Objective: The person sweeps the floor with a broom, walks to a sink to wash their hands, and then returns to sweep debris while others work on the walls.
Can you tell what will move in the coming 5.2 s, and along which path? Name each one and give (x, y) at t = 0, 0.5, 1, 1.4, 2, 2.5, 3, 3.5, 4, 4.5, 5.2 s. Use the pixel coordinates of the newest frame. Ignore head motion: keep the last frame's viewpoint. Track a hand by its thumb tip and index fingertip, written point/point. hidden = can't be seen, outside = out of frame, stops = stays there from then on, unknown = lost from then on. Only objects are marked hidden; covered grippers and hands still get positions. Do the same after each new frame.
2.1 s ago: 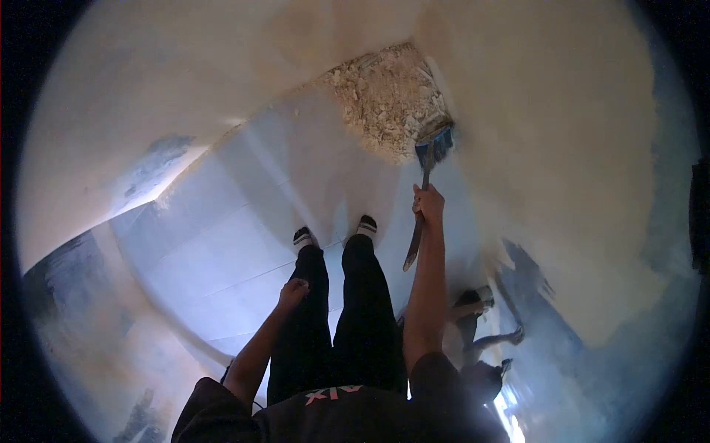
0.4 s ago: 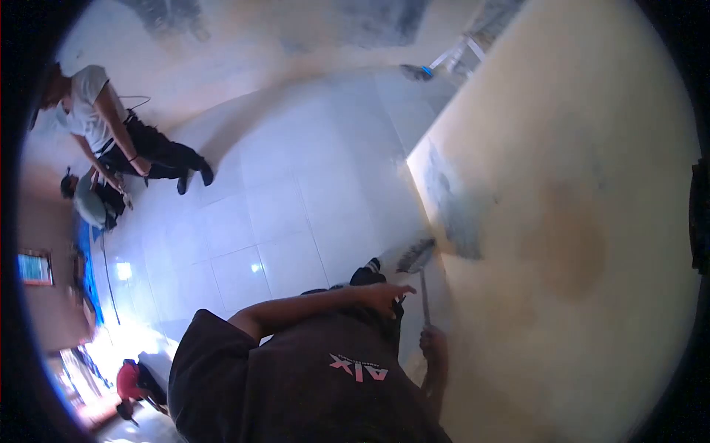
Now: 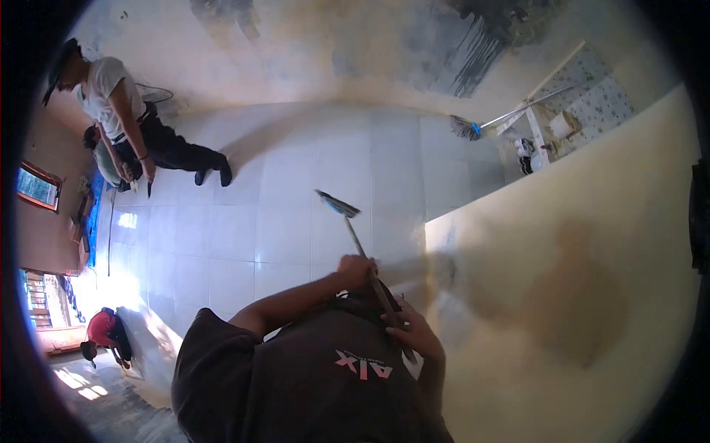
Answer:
broom with blue head and dark handle: (361, 253) (384, 145) (435, 115) (476, 102) (511, 96) (533, 96) (528, 102) (517, 108) stops
left hand: (374, 273)/(370, 269) (394, 132)/(389, 134) (447, 106)/(445, 105) (489, 96)/(491, 94) (522, 81)/(522, 81) (474, 84)/(472, 87) (497, 92)/(494, 94) (493, 89)/(489, 90) (477, 100)/(473, 103) (469, 135)/(469, 139) (473, 70)/(470, 71)
right hand: (390, 328)/(394, 298) (456, 120)/(461, 120) (496, 80)/(498, 86) (532, 71)/(532, 72) (551, 69)/(547, 74) (559, 75)/(557, 80) (556, 83)/(559, 87) (529, 125)/(529, 127) (514, 92)/(514, 92) (557, 19)/(555, 21) (556, 79)/(554, 79)

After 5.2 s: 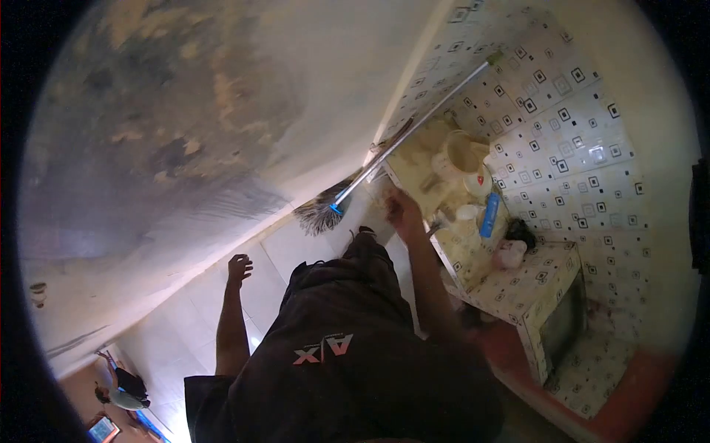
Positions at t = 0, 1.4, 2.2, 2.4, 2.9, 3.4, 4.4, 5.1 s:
purple tap handle: hidden hidden hidden (602, 330) (594, 318) stops
left hand: (247, 258)/(246, 256) (287, 227)/(276, 224) (465, 294)/(463, 292) (517, 318)/(520, 311) (540, 323)/(555, 308) (543, 322)/(555, 307) (593, 300)/(585, 309) (572, 304)/(565, 300)
right hand: (394, 193)/(391, 192) (421, 248)/(416, 251) (501, 382)/(497, 377) (566, 362)/(563, 360) (594, 319)/(589, 313) (589, 317)/(588, 315) (583, 305)/(581, 293) (592, 313)/(599, 315)

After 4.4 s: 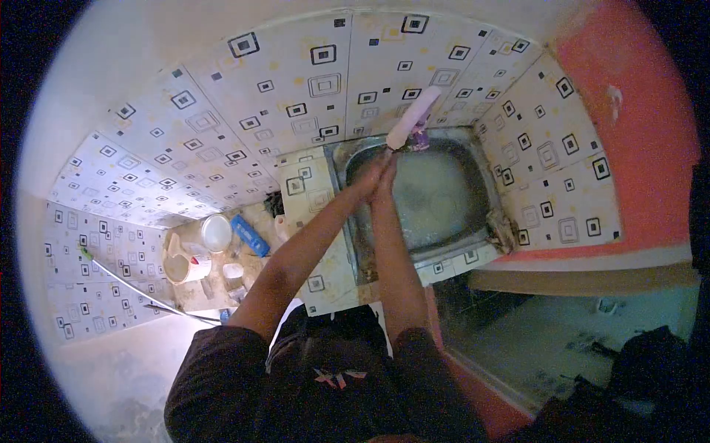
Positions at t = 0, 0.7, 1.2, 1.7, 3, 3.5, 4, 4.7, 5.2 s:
string mop with silver handle and green tip: (153, 300) (153, 300) (153, 300) (153, 300) (153, 300) (153, 300) (153, 300) (167, 315) (176, 343)
left hand: (379, 146)/(396, 161) (386, 173)/(380, 176) (400, 181)/(392, 182) (383, 202)/(377, 193) (150, 375)/(141, 363) (182, 426)/(180, 413) (215, 421)/(210, 411) (293, 401)/(301, 403) (271, 420)/(276, 416)
right hand: (396, 154)/(377, 148) (405, 153)/(419, 137) (423, 137)/(430, 141) (388, 204)/(404, 197) (214, 290)/(209, 276) (197, 302)/(191, 278) (150, 305)/(145, 296) (146, 295)/(149, 294) (165, 339)/(170, 338)

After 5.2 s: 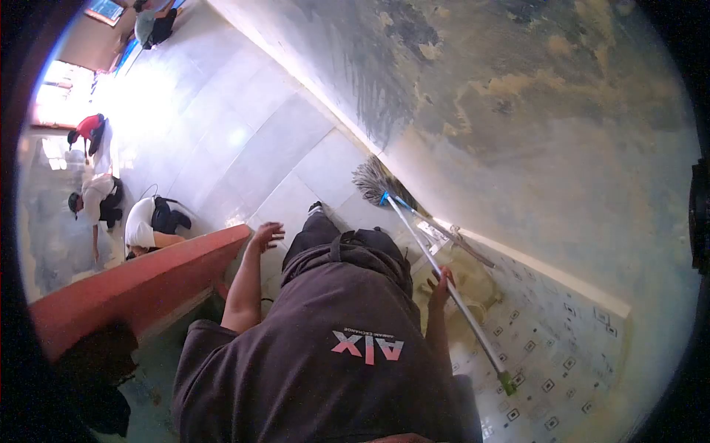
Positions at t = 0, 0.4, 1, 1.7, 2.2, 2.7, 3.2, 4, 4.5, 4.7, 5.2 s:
broom with blue head and dark handle: (440, 227) (440, 227) (440, 227) (444, 233) (442, 245) (433, 243) (433, 243) (433, 243) (433, 243) (433, 243) (440, 245)
string mop with silver handle and green tip: (434, 264) (414, 247) (339, 164) (312, 193) (315, 161) (341, 159) (248, 168) (331, 222) (254, 170) (226, 135) (283, 158)
left hand: (280, 224)/(280, 224) (282, 171)/(274, 152) (331, 135)/(323, 148) (301, 173)/(295, 188) (332, 144)/(321, 164) (336, 155)/(335, 157) (187, 148)/(193, 160) (213, 304)/(236, 276) (159, 161)/(184, 155) (140, 107)/(164, 109) (185, 125)/(232, 125)
right hand: (448, 269)/(442, 268) (398, 223)/(400, 226) (461, 251)/(465, 249) (464, 245)/(461, 247) (467, 252)/(469, 262) (412, 212)/(413, 208) (304, 197)/(329, 167) (300, 221)/(305, 217) (284, 187)/(292, 179) (319, 213)/(334, 202) (471, 254)/(470, 257)

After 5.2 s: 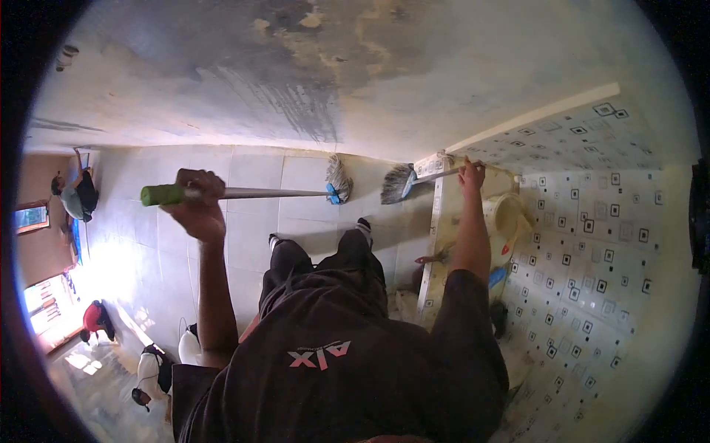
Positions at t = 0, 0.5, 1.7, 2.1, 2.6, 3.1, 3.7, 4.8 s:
broom with blue head and dark handle: (439, 175) (414, 232) (336, 288) (328, 320) (316, 287) (294, 276) (223, 206) (210, 196)
string mop with silver handle and green tip: (261, 193) (390, 137) (439, 172) stops
left hand: (160, 209)/(199, 184) (467, 124)/(453, 128) (314, 176)/(314, 172) (238, 183)/(236, 184) (307, 253)/(312, 246) (222, 189)/(217, 190) (211, 231)/(223, 225) (202, 203)/(202, 200)
right hand: (467, 157)/(469, 160) (420, 252)/(422, 250) (312, 313)/(308, 308) (305, 324)/(304, 323) (302, 305)/(306, 305) (257, 301)/(261, 300) (186, 250)/(199, 240) (179, 303)/(182, 282)

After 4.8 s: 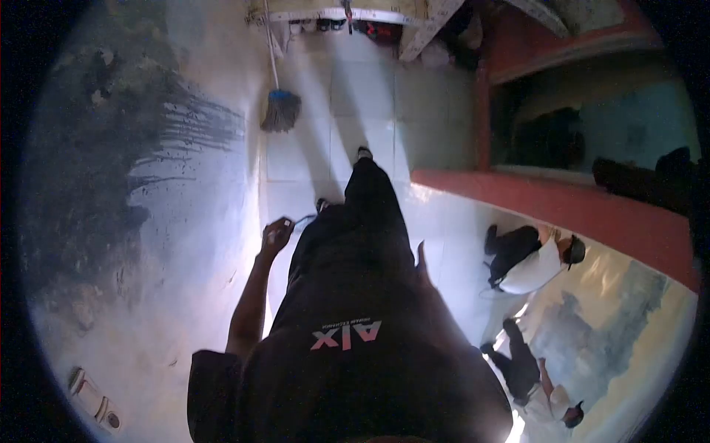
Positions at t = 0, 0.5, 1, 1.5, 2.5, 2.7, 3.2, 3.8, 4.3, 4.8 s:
broom with blue head and dark handle: (291, 224) (346, 203) (403, 182) (398, 170) (260, 92) (260, 80) (252, 42) (258, 29) stops
left hand: (292, 223)/(290, 224) (364, 207)/(360, 196) (302, 244)/(302, 225) (316, 243)/(314, 232) (258, 61)/(252, 76) (261, 50)/(251, 57) (254, 14)/(250, 19) (248, 5)/(243, 9) (262, 144)/(262, 147) (262, 158)/(262, 158)
right hand: (420, 242)/(394, 243) (386, 219)/(390, 191) (449, 181)/(446, 177) (424, 169)/(423, 165) (372, 143)/(375, 141) (390, 187)/(390, 189) (400, 77)/(395, 82) (366, 41)/(369, 46) (177, 18)/(167, 28) (196, 257)/(202, 252)

